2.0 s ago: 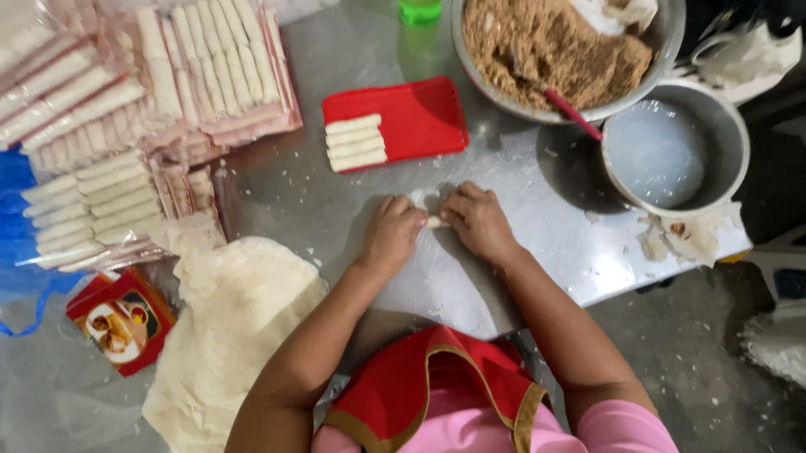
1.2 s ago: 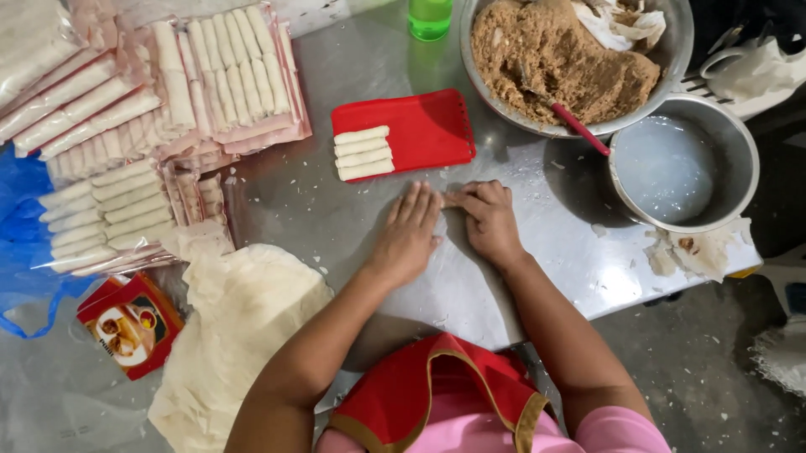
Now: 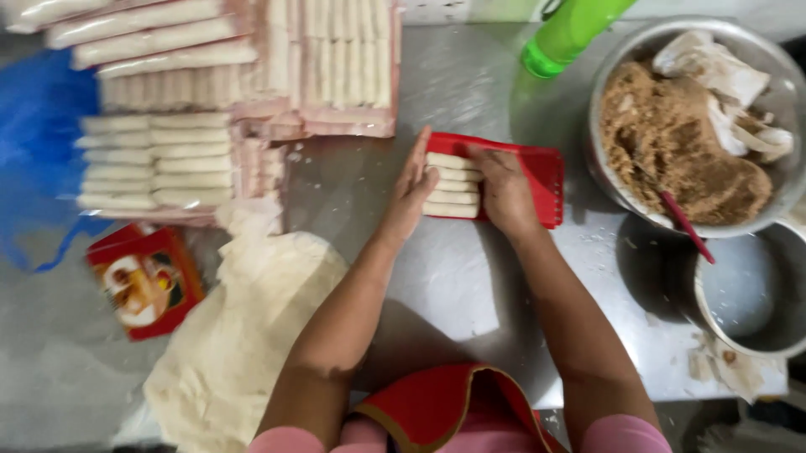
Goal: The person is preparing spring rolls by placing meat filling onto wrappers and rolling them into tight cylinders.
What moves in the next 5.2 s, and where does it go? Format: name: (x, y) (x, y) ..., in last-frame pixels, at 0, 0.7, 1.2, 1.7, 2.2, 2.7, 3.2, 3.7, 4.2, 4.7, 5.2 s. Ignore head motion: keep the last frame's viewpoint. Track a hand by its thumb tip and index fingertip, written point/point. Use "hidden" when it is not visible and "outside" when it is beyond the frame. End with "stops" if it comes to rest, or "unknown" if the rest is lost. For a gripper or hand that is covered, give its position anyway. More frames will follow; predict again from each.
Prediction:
spring roll wrapper / spring roll: (249, 216) (258, 218) (469, 289) (526, 312) (523, 305) stops
red-handled fork: (671, 205) (671, 205) (671, 205) (671, 205) (671, 205) (678, 188) (717, 229) (691, 230) (543, 350) (545, 359) (541, 329)
left hand: (435, 168)/(425, 128) (264, 225)/(251, 220) (460, 321)/(460, 257) (499, 368)/(518, 329) (492, 378)/(498, 345) (478, 362)/(482, 349) (483, 364)/(481, 359) (488, 358)/(486, 358) (488, 365)/(480, 354) (484, 358)/(479, 357) (481, 361)/(480, 355)
right hand: (475, 163)/(465, 146) (489, 295)/(467, 294) (475, 291)/(478, 268) (617, 287)/(616, 259) (601, 301)/(604, 300) (704, 221)/(686, 197) (755, 254)/(728, 239) (722, 255)/(698, 232) (579, 375)/(552, 356) (578, 380)/(557, 367) (566, 369)/(558, 345)

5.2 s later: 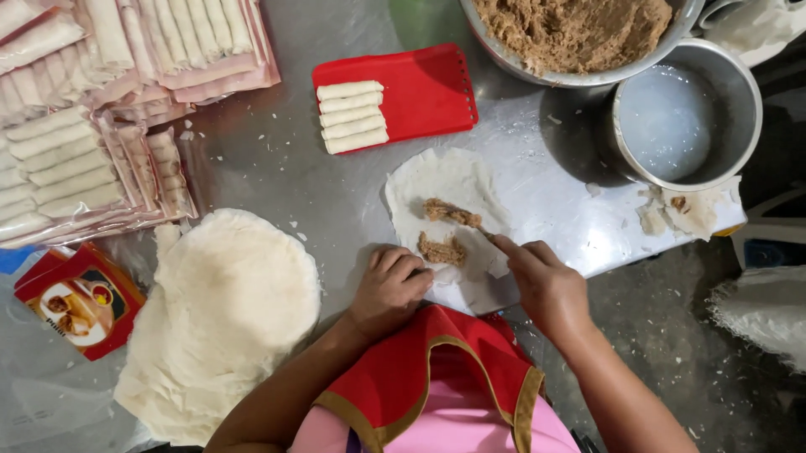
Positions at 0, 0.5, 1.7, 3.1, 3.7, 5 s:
red-handled fork: (486, 234) (613, 87) (613, 42) stops
portion of meat filling: (441, 249) (457, 243) hidden hidden hidden hidden
left hand: (431, 280)/(431, 276) (436, 228)/(437, 229) (459, 257)/(461, 249) (424, 248)/(438, 243) (431, 256)/(442, 223) (437, 207)/(438, 207)
right hand: (514, 263)/(500, 242) (632, 127)/(630, 92) (474, 247)/(490, 234) (587, 182)/(612, 142) (447, 273)/(464, 250) (456, 208)/(464, 204)

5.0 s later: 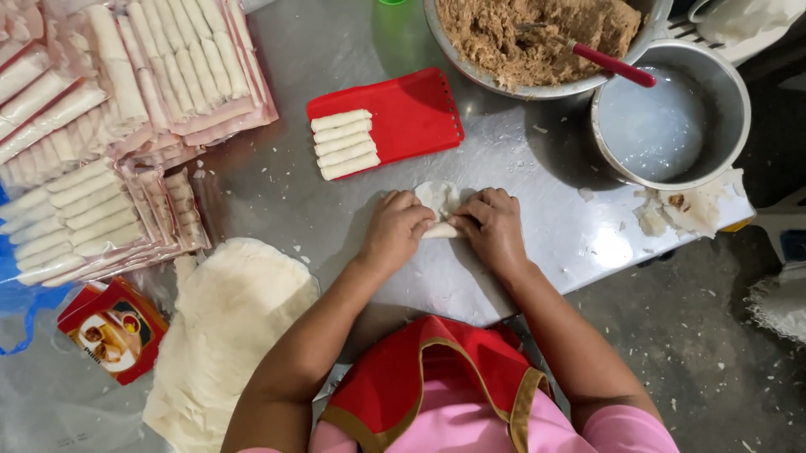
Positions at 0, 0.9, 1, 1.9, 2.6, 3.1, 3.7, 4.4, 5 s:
spring roll wrapper / spring roll: (440, 221) (443, 213) (444, 211) (430, 183) (380, 132) (363, 138) (323, 75) stops
stack of round wrappers: (252, 299) (252, 299) (252, 299) (252, 299) (252, 299) (252, 299) (252, 299) (239, 325) (380, 292)
left hand: (431, 220)/(432, 220) (435, 215)/(439, 214) (436, 227)/(441, 219) (397, 136)/(393, 100) (310, 162)/(317, 125) (338, 187)/(308, 146) (221, 307)/(183, 298) (253, 319)/(251, 312) (320, 263)/(330, 264)
right hand: (450, 219)/(459, 215) (449, 210)/(453, 209) (449, 210)/(454, 209) (451, 191)/(448, 172) (391, 136)/(385, 119) (393, 176)/(380, 149) (337, 184)/(330, 125) (360, 294)/(347, 231) (390, 260)/(384, 238)

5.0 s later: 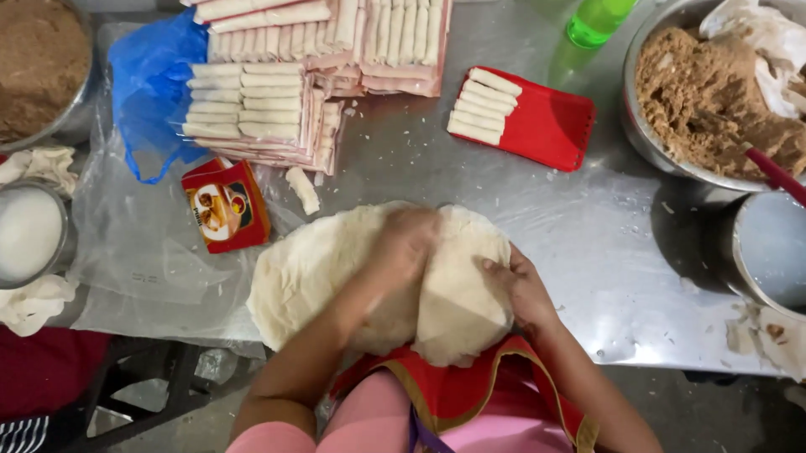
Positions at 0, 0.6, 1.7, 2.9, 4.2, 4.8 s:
stack of round wrappers: (461, 283) (603, 263) (525, 198) (418, 223) (372, 226) (372, 226)
thin round wrapper sheets: hidden hidden hidden (573, 261) (544, 259) (534, 246)
left hand: (437, 231)/(441, 237) (386, 210)/(375, 174) (507, 238)/(508, 236) (366, 194)/(364, 188) (481, 267)/(490, 221) (503, 279)/(493, 219)
right hand: (483, 260)/(481, 240) (619, 246)/(618, 243) (540, 238)/(531, 231) (667, 262)/(660, 258) (512, 270)/(520, 247) (505, 271)/(510, 242)

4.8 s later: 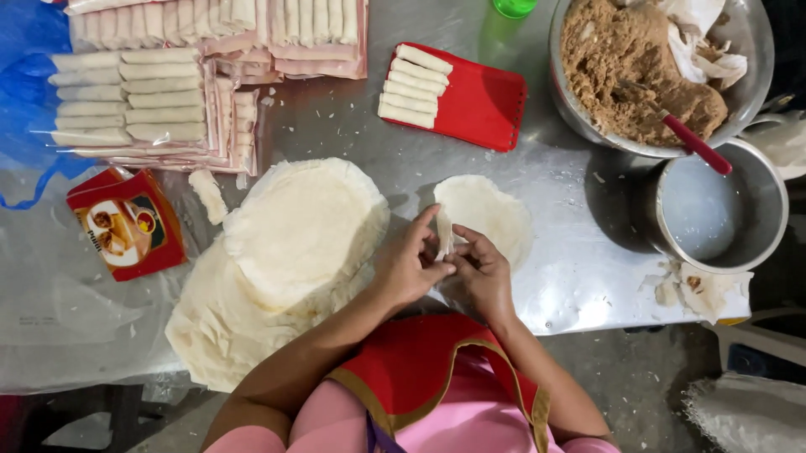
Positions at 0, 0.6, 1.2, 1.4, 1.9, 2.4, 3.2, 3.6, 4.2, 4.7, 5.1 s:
thin round wrapper sheets: (479, 229) (485, 234) (472, 217) (469, 218) (659, 266) (496, 245) (491, 248) (481, 249) (475, 258) (479, 240) (491, 240)
thin translucent wrapper: hidden (443, 247) (423, 225) (445, 238) (462, 233) (425, 208) stops
left hand: (451, 267)/(435, 207) (438, 260)/(447, 224) (406, 208)/(408, 187) (459, 244)/(462, 200) (461, 257)/(459, 204) (452, 249)/(451, 230) (456, 255)/(449, 232) (444, 244)/(446, 232) (455, 224)/(460, 219) (418, 203)/(425, 206) (387, 201)/(394, 203)
right hand: (452, 258)/(454, 228) (463, 239)/(474, 219) (500, 219)/(493, 220) (484, 221)/(479, 223) (755, 270)/(739, 244) (478, 230)/(471, 222) (449, 256)/(455, 254) (456, 260)/(474, 225) (503, 241)/(488, 247) (553, 236)/(550, 241) (604, 241)/(601, 252)

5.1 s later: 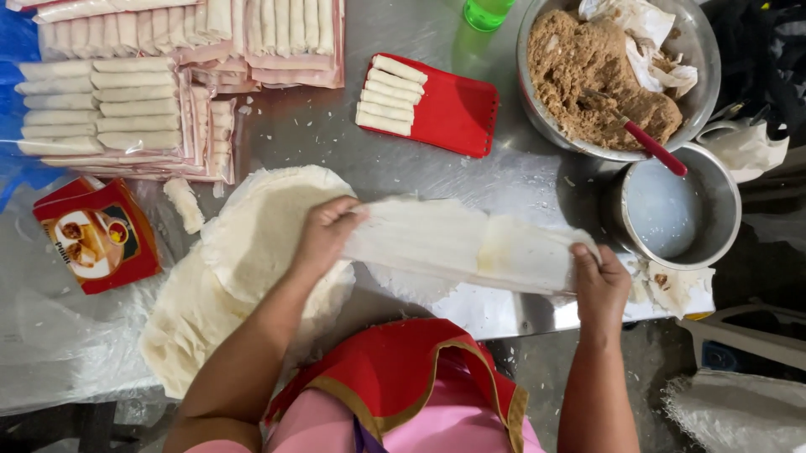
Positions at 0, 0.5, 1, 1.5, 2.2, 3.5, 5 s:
red plastic tray: (427, 106) (427, 106) (427, 106) (430, 106) (408, 75) stops
stack of round wrappers: (277, 237) (277, 237) (277, 237) (277, 237) (265, 227) (444, 211) (451, 221)
thin round wrapper sheets: (469, 247) (465, 245) (396, 226) (377, 215) (375, 200) (301, 188) (301, 188)
thin translucent wrapper: (416, 279) (416, 279) (424, 208) (363, 178) stops
left hand: (365, 210)/(372, 212) (457, 283)/(466, 271) (301, 297)/(266, 238) (288, 302)/(263, 276) (243, 247)/(240, 245) (381, 245)/(378, 228) (416, 242)/(421, 238)
right hand: (575, 246)/(573, 256) (513, 253)/(503, 246) (396, 245)/(401, 211) (421, 150)/(426, 117) (374, 271)/(377, 201) (439, 258)/(438, 247) (426, 241)/(420, 235)

